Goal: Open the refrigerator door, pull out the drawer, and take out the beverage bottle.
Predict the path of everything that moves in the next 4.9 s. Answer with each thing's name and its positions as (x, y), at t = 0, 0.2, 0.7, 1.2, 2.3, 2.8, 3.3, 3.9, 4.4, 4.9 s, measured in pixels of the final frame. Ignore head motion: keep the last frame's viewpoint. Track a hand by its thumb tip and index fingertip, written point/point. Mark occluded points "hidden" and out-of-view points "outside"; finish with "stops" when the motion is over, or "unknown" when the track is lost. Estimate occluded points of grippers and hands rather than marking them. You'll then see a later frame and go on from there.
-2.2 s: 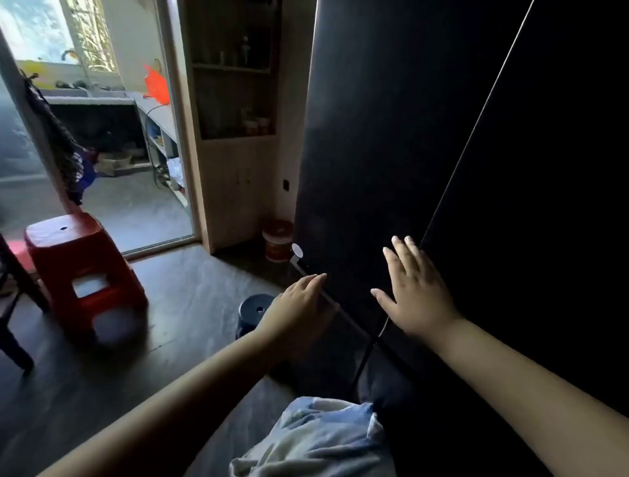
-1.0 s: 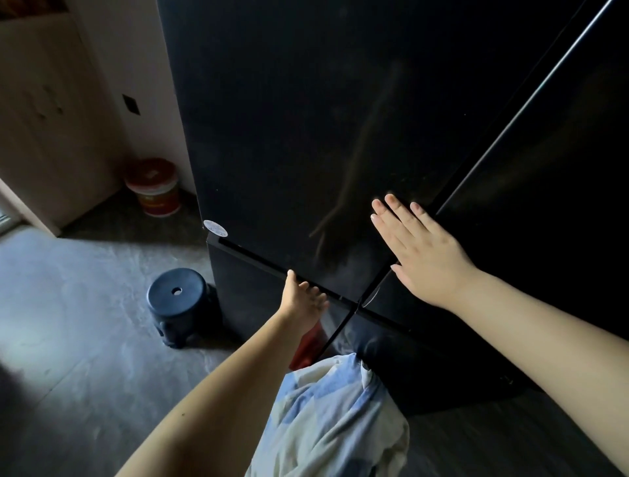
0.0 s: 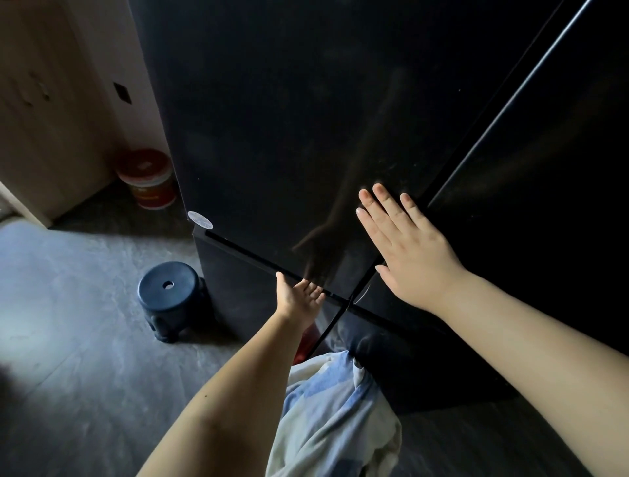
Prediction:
black refrigerator door: (314, 123) (313, 125) (315, 131) (307, 147) (289, 110) (291, 94) (251, 118) (93, 119) outside outside
left hand: (285, 269)/(311, 283) (283, 270)/(311, 282) (286, 269)/(316, 278) (282, 279)/(316, 284) (281, 209)/(245, 149) (312, 257)/(360, 175) (192, 298)/(235, 208) (45, 394)/(28, 302) outside outside
right hand: (369, 257)/(365, 198) (370, 257)/(363, 198) (369, 256)/(364, 200) (363, 266)/(356, 207) (348, 309)/(378, 242) (304, 344)/(320, 278) (277, 361)/(297, 296) (214, 409)/(206, 332) (133, 372)/(106, 316) (37, 349)/(11, 298)

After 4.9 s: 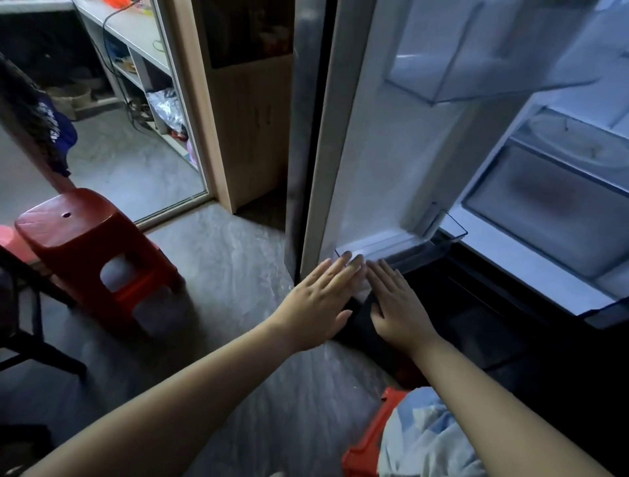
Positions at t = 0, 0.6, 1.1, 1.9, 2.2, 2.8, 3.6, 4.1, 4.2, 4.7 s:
black refrigerator door: (398, 138) (382, 117) (353, 118) (395, 141) stops
clear-fronted refrigerator drawer: (550, 211) (550, 211) (550, 211) (550, 211) (550, 211) (558, 211) (558, 216) (564, 217) (564, 219) (564, 226)
left hand: (346, 307)/(358, 267) (333, 274)/(322, 242) (380, 271)/(384, 235) (457, 246)/(461, 228) (536, 207)/(531, 187) (522, 156)/(530, 180) (506, 173)/(528, 192) (504, 184)/(525, 202) (504, 185)/(523, 203) (508, 189)/(525, 206)
right hand: (373, 301)/(364, 264) (399, 257)/(404, 231) (412, 257)/(408, 228) (493, 238)/(501, 214) (574, 210)/(578, 206) outside/(618, 218) outside/(612, 240) outside/(621, 245) outside/(618, 247) outside/(620, 259)

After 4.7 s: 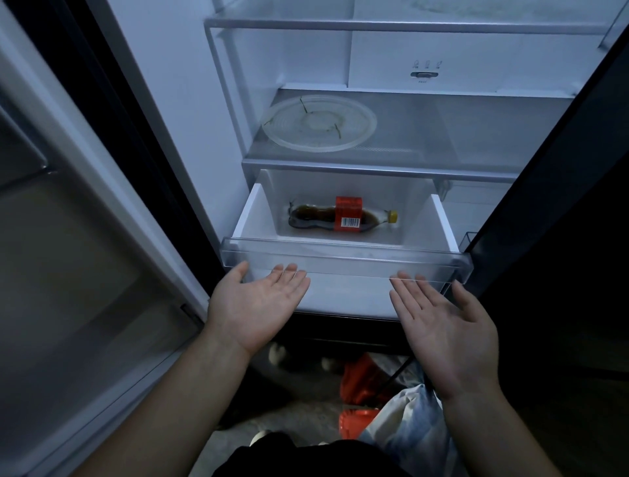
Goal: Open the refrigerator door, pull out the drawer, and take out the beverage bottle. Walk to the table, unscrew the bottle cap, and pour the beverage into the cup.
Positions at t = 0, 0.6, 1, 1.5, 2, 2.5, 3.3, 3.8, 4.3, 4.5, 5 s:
red-labeled beverage bottle: (342, 215) (342, 215) (342, 215) (347, 211) (347, 229) (341, 228) (332, 168) (243, 291) hidden hidden hidden
yellow bottle cap: (392, 216) (392, 216) (392, 216) (396, 210) (397, 230) (392, 224) (402, 74) (269, 115) hidden hidden hidden
left hand: (257, 256)/(293, 258) (321, 216)/(325, 198) (354, 225)/(358, 193) (344, 233)/(357, 198) (342, 251)/(357, 210) (336, 251)/(341, 221) (346, 206)/(314, 125) (295, 314)/(234, 206) unknown
right hand: (452, 283)/(413, 269) (402, 255)/(403, 236) (394, 263)/(397, 248) (395, 261)/(395, 249) (392, 261)/(396, 247) (391, 264)/(395, 249) (392, 265)/(395, 250) (371, 284)/(373, 254) unknown

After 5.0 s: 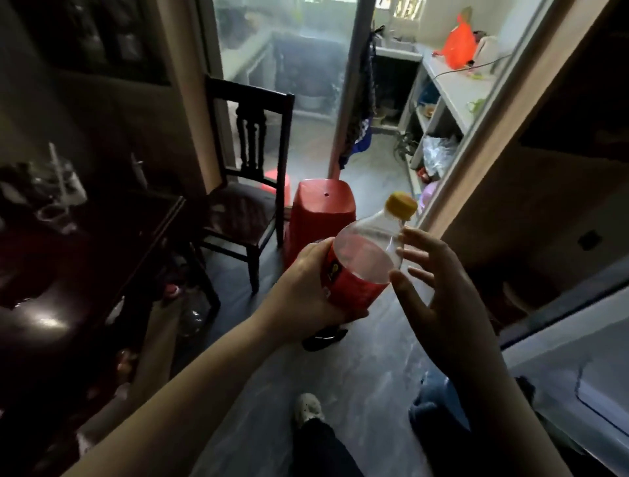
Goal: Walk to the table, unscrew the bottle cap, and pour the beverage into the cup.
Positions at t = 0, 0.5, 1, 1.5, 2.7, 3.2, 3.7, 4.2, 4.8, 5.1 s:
red-labeled beverage bottle: (354, 277) (270, 225) (203, 237) (132, 236) (37, 203) (17, 192) (11, 194) (8, 191) (16, 191) (17, 191)
yellow bottle cap: (400, 206) (284, 158) (201, 167) (123, 168) hidden hidden outside stops
left hand: (371, 311)/(347, 241) (284, 246)/(248, 200) (231, 246)/(178, 221) (158, 246)/(104, 223) (62, 205)/(12, 195) (45, 194)/outside (39, 200)/outside (38, 198)/outside (44, 197)/outside (44, 195)/outside
right hand: (385, 276)/(402, 226) (300, 175)/(286, 151) (213, 179)/(204, 171) (120, 172)/(121, 171) outside/(21, 149) outside outside outside outside/(8, 136) (1, 133)/outside

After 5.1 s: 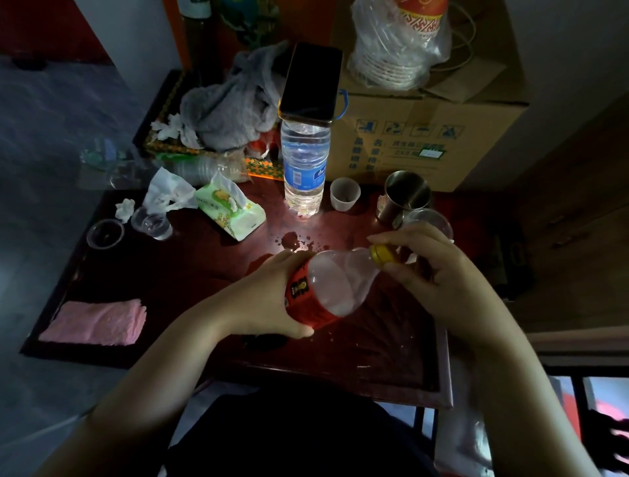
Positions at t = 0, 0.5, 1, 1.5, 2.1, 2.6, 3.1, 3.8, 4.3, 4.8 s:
red-labeled beverage bottle: (316, 290) (323, 281) (329, 277) (329, 269) (323, 270) (313, 267) (296, 259) (295, 257) (297, 252) (300, 252)
yellow bottle cap: (383, 256) (390, 247) (398, 249) (400, 234) (393, 244) (422, 233) hidden hidden hidden hidden
left hand: (314, 331)/(324, 255) (322, 319)/(328, 244) (329, 313)/(342, 246) (328, 306)/(342, 238) (321, 307)/(333, 238) (313, 303)/(318, 238) (294, 291)/(301, 227) (291, 287)/(300, 226) (292, 281)/(303, 222) (293, 279)/(307, 219)
right hand: (382, 263)/(369, 237) (386, 255)/(381, 236) (395, 256)/(388, 239) (393, 240)/(394, 210) (394, 254)/(386, 232) (413, 238)/(413, 224) (408, 273)/(416, 270) (403, 281)/(413, 282) (399, 283)/(409, 284) (401, 285)/(410, 287)

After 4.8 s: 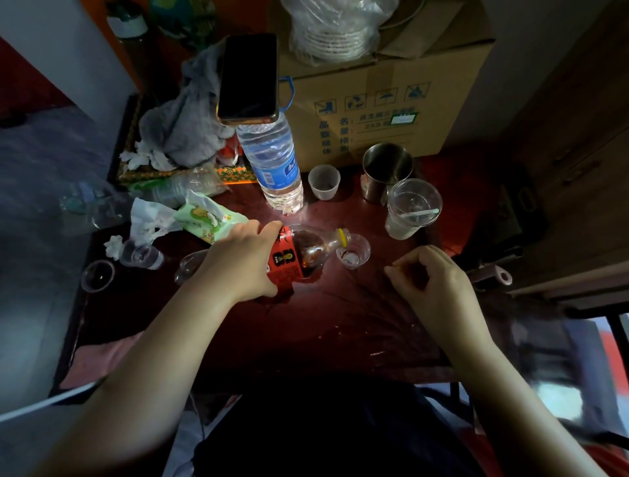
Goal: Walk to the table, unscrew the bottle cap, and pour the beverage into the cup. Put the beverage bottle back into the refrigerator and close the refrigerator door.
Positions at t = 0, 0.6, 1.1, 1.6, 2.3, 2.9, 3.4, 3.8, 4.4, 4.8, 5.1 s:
red-labeled beverage bottle: (280, 257) (279, 259) (272, 262) (273, 260) (292, 260) (259, 317) (128, 468) outside hidden hidden hidden
yellow bottle cap: hidden hidden hidden hidden (384, 224) (292, 259) (131, 422) outside hidden hidden hidden
left hand: (278, 286)/(280, 221) (277, 288)/(279, 223) (269, 289)/(273, 226) (272, 290)/(271, 224) (301, 296)/(286, 232) (280, 351)/(242, 287) outside/(99, 431) outside unknown
right hand: (386, 271)/(396, 271) (386, 275)/(396, 273) (385, 274)/(395, 272) (382, 274)/(393, 274) (374, 230)/(379, 215) (286, 271)/(286, 248) (132, 440)/(112, 413) outside unknown

